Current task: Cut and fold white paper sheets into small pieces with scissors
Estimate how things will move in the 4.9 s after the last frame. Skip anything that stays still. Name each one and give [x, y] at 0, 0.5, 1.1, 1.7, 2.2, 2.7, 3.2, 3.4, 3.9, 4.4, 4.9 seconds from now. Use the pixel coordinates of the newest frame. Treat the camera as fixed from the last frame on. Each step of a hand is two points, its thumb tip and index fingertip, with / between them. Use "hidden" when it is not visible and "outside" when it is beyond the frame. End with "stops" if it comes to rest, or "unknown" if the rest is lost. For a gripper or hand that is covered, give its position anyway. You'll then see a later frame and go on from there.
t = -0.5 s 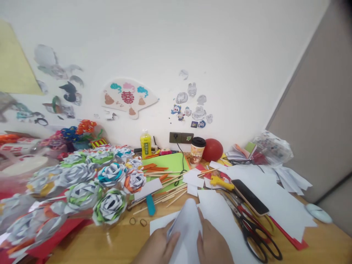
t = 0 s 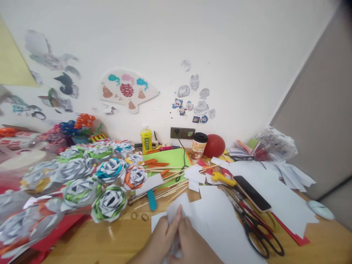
white paper sheet: [178, 216] [181, 219] [178, 219] [183, 230] [186, 232] [181, 226] [177, 214] [174, 212] [166, 201] [170, 208] [167, 209]
left hand: [177, 217]/[181, 222] [175, 205]/[180, 206] [177, 218]/[178, 213] [179, 216]/[180, 216] [180, 220]/[178, 220] unknown
right hand: [175, 246]/[180, 204] [189, 200]/[184, 199] [188, 213]/[181, 208] [190, 203]/[186, 209] [200, 199]/[191, 211] [191, 203]/[187, 209] [187, 203]/[184, 212] [187, 203]/[185, 213] [193, 197]/[187, 209] [191, 201]/[194, 219] [187, 205]/[183, 210]

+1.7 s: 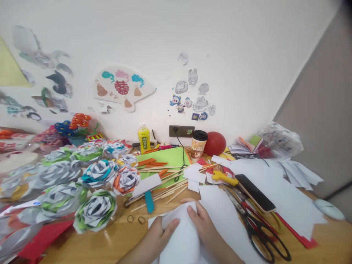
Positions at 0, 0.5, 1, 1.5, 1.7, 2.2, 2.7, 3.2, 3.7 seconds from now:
white paper sheet: [180, 235] [184, 236] [178, 230] [174, 217] [171, 215] [163, 203] [166, 211] [164, 212] [185, 227]
right hand: [188, 206]/[183, 211] [199, 202]/[189, 214] [188, 205]/[185, 211] [184, 205]/[182, 214] [185, 204]/[183, 216] [191, 198]/[185, 211] [188, 203]/[192, 222] [185, 207]/[181, 212] [200, 234]/[192, 211]

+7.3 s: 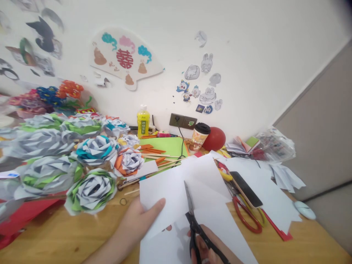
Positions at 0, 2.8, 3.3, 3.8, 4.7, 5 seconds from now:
white paper sheet: [171, 197] [168, 200] [167, 200] [167, 203] [173, 213] [174, 213]
black-handled scissors: [194, 224] [194, 224] [193, 224] [197, 222] [202, 228] [202, 233]
left hand: [170, 200]/[167, 209] [169, 202]/[170, 214] [170, 201]/[170, 210] [173, 203]/[170, 209] [178, 210]/[174, 217] [178, 212]/[175, 221]
right hand: [202, 230]/[189, 237] [198, 252]/[190, 238] [191, 251]/[189, 239] [198, 238]/[190, 235] [198, 239]/[191, 241] [195, 236]/[186, 234]

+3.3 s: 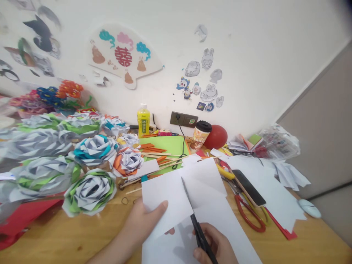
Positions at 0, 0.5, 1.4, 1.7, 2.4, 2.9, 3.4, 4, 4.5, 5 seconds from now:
white paper sheet: [168, 199] [169, 202] [175, 212] [175, 212] [178, 217] [177, 217] [176, 214] [166, 197] [167, 197] [175, 212]
black-handled scissors: [195, 223] [199, 222] [204, 228] [204, 233] [207, 230] [206, 231] [208, 215] [242, 206] [249, 221] [249, 221]
white paper piece: hidden hidden [209, 192] [205, 192] [208, 195] [202, 195] [203, 199] [205, 203] [201, 195] [191, 201]
left hand: [172, 201]/[171, 209] [174, 203]/[172, 208] [180, 209]/[175, 217] [180, 211]/[177, 220] [183, 215]/[181, 223] [180, 215]/[181, 221] [182, 210]/[178, 218] [169, 193]/[171, 209] [169, 194]/[170, 206] [177, 207]/[176, 202]
right hand: [194, 250]/[191, 237] [200, 238]/[192, 234] [200, 239]/[193, 240] [197, 235]/[188, 233] [191, 226]/[193, 229] [192, 229]/[191, 227] [203, 220]/[203, 215] [238, 216]/[234, 209] [205, 211]/[200, 197] [198, 211]/[196, 199]

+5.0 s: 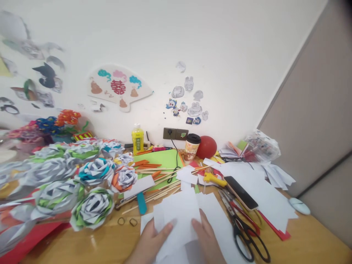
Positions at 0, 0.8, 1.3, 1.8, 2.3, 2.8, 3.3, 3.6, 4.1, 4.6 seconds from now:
white paper sheet: [172, 226] [172, 232] [174, 236] [179, 252] [176, 230] [174, 233] [174, 241] [175, 240] [180, 226] [172, 224]
white paper piece: [183, 210] [177, 228] [176, 234] [178, 251] [177, 229] [174, 231] [176, 240] [177, 238] [182, 224] [174, 223]
left hand: [171, 218]/[172, 215] [170, 217]/[175, 214] [165, 214]/[168, 210] [168, 217]/[188, 235] [183, 235]/[186, 233] [179, 226]/[184, 231] [177, 224]/[176, 249] [179, 227]/[176, 242] [171, 214]/[170, 229] [167, 210]/[163, 226]
right hand: [193, 222]/[191, 210] [183, 224]/[178, 219] [182, 220]/[176, 220] [183, 243]/[175, 237] [183, 217]/[177, 206] [183, 217]/[177, 203] [178, 227]/[175, 221] [178, 220]/[178, 223] [190, 204]/[189, 212] [183, 213]/[180, 215]

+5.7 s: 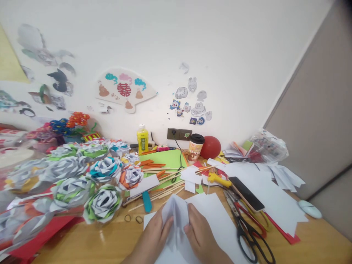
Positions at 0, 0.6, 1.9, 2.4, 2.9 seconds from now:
white paper sheet: [176, 221] [180, 222] [183, 228] [184, 221] [182, 220]
white paper piece: [176, 221] [180, 222] [183, 228] [184, 221] [182, 220]
left hand: [173, 218]/[173, 203] [174, 226]/[180, 217] [178, 216]/[181, 217] unknown
right hand: [185, 225]/[180, 214] [184, 223]/[182, 218] [188, 214]/[179, 213] [183, 229]/[187, 229] [187, 211]/[184, 219]

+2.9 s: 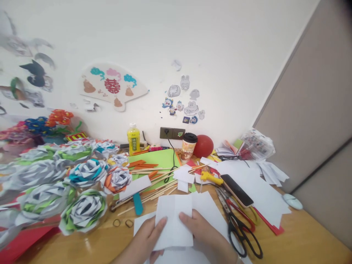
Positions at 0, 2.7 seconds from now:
white paper sheet: [174, 221] [160, 204]
black-handled scissors: [234, 223] [177, 237]
white paper piece: [174, 221] [160, 204]
left hand: [167, 218]/[167, 235] [154, 205]/[156, 222]
right hand: [179, 211]/[176, 220] [171, 237]/[171, 255]

